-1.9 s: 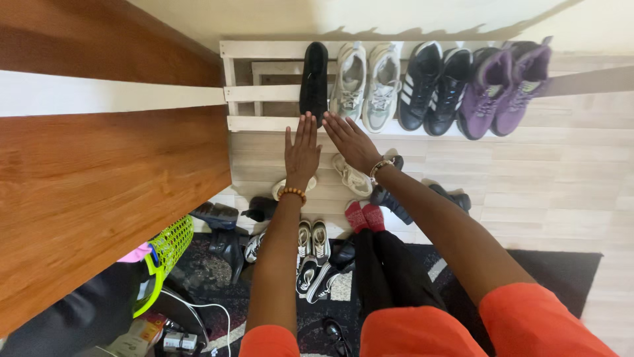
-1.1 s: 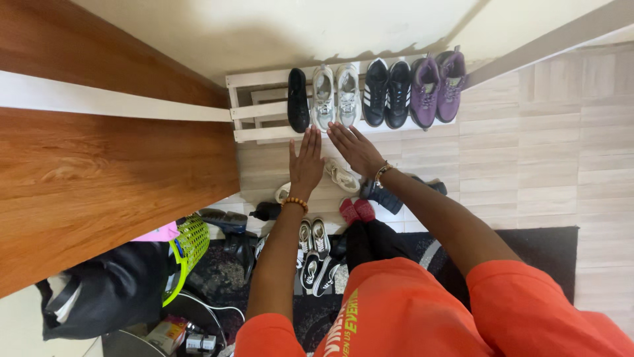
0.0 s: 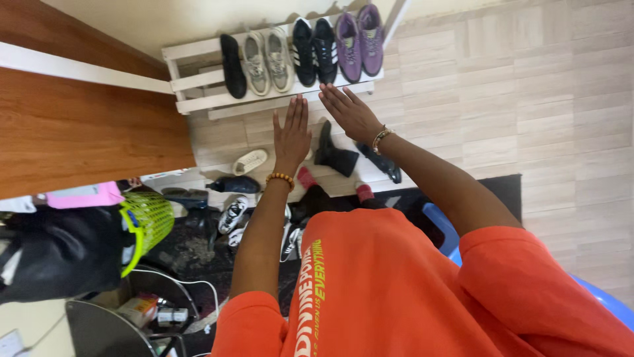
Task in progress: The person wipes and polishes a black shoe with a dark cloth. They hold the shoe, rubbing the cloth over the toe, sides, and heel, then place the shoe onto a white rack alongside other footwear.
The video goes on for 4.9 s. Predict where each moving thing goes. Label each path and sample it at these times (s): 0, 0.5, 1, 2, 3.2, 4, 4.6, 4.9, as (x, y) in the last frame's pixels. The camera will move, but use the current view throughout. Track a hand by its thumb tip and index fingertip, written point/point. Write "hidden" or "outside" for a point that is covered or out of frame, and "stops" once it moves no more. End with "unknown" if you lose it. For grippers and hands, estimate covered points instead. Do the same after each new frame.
left hand: (309, 129)/(304, 100) (358, 148)/(354, 118) (371, 151)/(370, 123) (392, 170)/(394, 141) (404, 174)/(401, 151) (380, 160)/(375, 146) (377, 156)/(364, 146) (376, 154)/(369, 156)
right hand: (346, 114)/(320, 91) (390, 129)/(372, 108) (399, 141)/(388, 117) (433, 166)/(421, 141) (448, 166)/(437, 147) (400, 163)/(397, 152) (395, 164)/(390, 154) (395, 165)/(390, 155)

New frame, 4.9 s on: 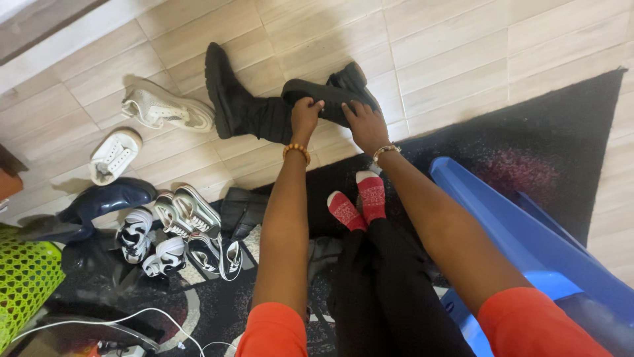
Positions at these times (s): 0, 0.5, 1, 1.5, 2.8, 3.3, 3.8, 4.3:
black lace-up sneaker: (330, 101) (330, 101) (330, 101) (316, 133) (293, 129) (309, 138) (295, 128) (284, 103)
left hand: (323, 100)/(313, 106) (321, 117)/(312, 130) (323, 157)/(311, 171) (322, 230)/(306, 240) outside outside outside outside
right hand: (355, 123)/(344, 104) (363, 135)/(351, 110) (387, 198)/(373, 165) (397, 286)/(395, 266) outside outside outside outside

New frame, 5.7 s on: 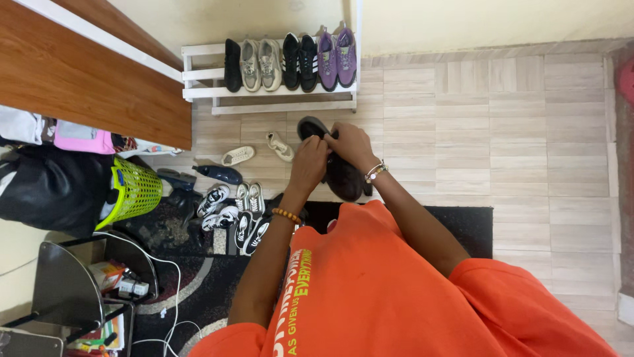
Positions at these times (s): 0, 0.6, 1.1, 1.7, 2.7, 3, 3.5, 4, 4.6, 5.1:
black lace-up sneaker: (331, 159) (337, 155) (319, 155) (301, 168) (292, 145) (310, 133) (296, 145) (303, 154) (299, 163) (296, 161)
dark polishing cloth: hidden hidden hidden hidden (313, 142) (277, 161) (332, 128) (288, 166) (296, 168) (323, 149)
left hand: (330, 149)/(325, 150) (340, 162)/(335, 162) (325, 169)/(328, 168) (322, 174)/(322, 166) (312, 146)/(313, 136) (319, 166)/(317, 142) (319, 141)/(321, 130) (321, 163)/(324, 161) (322, 169)/(321, 161) (316, 159)/(320, 154)
right hand: (325, 136)/(335, 136) (338, 145)/(345, 144) (322, 155)/(329, 154) (290, 178)/(297, 172) (317, 146)/(304, 122) (291, 172)/(266, 164) (343, 132)/(328, 117) (292, 170)/(276, 154) (302, 178)/(287, 167) (332, 158)/(315, 146)

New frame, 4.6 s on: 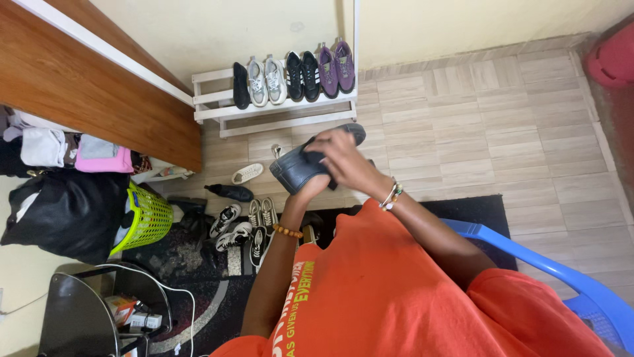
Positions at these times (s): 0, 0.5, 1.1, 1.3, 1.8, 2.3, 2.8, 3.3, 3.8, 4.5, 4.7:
black lace-up sneaker: (313, 159) (312, 154) (320, 152) (319, 150) (309, 143) (309, 139) (307, 131) (316, 130) (308, 140) (315, 144) (314, 144)
dark polishing cloth: (317, 152) (339, 133) (317, 149) (312, 149) (348, 112) (312, 134) (348, 102) (298, 140) (336, 109) (320, 124) (329, 118)
left hand: (336, 162)/(334, 156) (330, 150)/(333, 146) (346, 160)/(344, 154) (341, 157)/(339, 143) (329, 141)/(322, 127) (332, 148)/(327, 134) (322, 144)/(315, 131) (338, 145)/(333, 131) (333, 142)/(326, 127) (343, 146)/(340, 133) (343, 143)/(341, 128)
right hand: (322, 161)/(309, 150) (347, 141)/(333, 130) (325, 160)/(307, 157) (320, 158)/(302, 156) (356, 122)/(345, 109) (319, 142)/(300, 134) (351, 116)/(338, 98) (311, 153)/(287, 148) (346, 119)/(330, 109) (331, 129)/(312, 121) (338, 125)/(321, 116)

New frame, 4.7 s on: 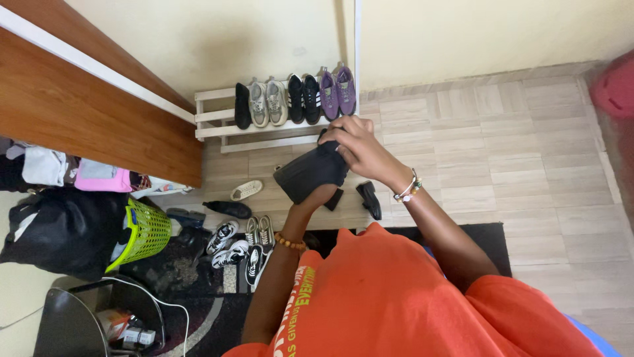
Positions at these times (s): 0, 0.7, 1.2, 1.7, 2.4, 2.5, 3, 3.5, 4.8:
black lace-up sneaker: (316, 167) (300, 160) (313, 144) (317, 133) (309, 123) (312, 128) (316, 123) (319, 127) (308, 144)
dark polishing cloth: (331, 146) (332, 128) (321, 146) (320, 154) (327, 165) (333, 152) (337, 133) (337, 139) (343, 129)
left hand: (345, 166)/(342, 152) (317, 171)/(314, 152) (315, 173)/(313, 154) (315, 161)/(316, 145) (295, 146)/(304, 133) (304, 152)/(312, 140) (309, 139)/(315, 124) (314, 143)/(319, 128) (302, 158)/(307, 145)
right hand: (339, 152)/(323, 144) (341, 136)/(323, 124) (330, 152)/(310, 141) (326, 160)/(309, 146) (334, 172)/(318, 159) (334, 155)/(324, 143) (338, 144)/(333, 122) (336, 147)/(330, 127) (340, 134)/(351, 118)

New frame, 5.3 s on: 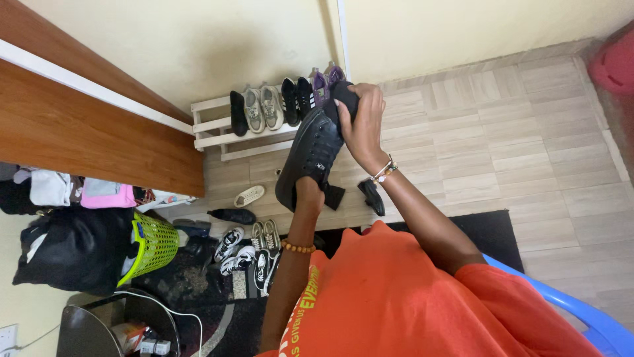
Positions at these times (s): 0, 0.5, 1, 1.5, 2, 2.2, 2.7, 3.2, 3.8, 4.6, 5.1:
black lace-up sneaker: (313, 150) (298, 128) (305, 131) (301, 118) (314, 125) (311, 128) (336, 135) (321, 141) (326, 150) (317, 162) (322, 173)
dark polishing cloth: (343, 101) (323, 173) (325, 116) (310, 182) (303, 178) (320, 188) (299, 180) (338, 172) (331, 152) (346, 126) (320, 161)
left hand: (306, 166)/(311, 156) (290, 145)/(296, 129) (294, 148)/(300, 138) (290, 145)/(297, 131) (306, 153)/(313, 143) (302, 153)/(309, 143) (325, 158)/(332, 147) (315, 158)/(320, 149) (323, 163)/(328, 155) (319, 173)/(320, 165) (337, 172)/(341, 163)
right hand: (340, 102)/(353, 88) (322, 176)/(330, 159) (322, 121)/(333, 103) (318, 193)/(312, 175) (314, 189)/(302, 171) (327, 190)/(319, 174) (312, 192)/(300, 173) (343, 176)/(343, 162) (332, 162)/(329, 143) (349, 133)/(347, 115) (326, 170)/(313, 158)

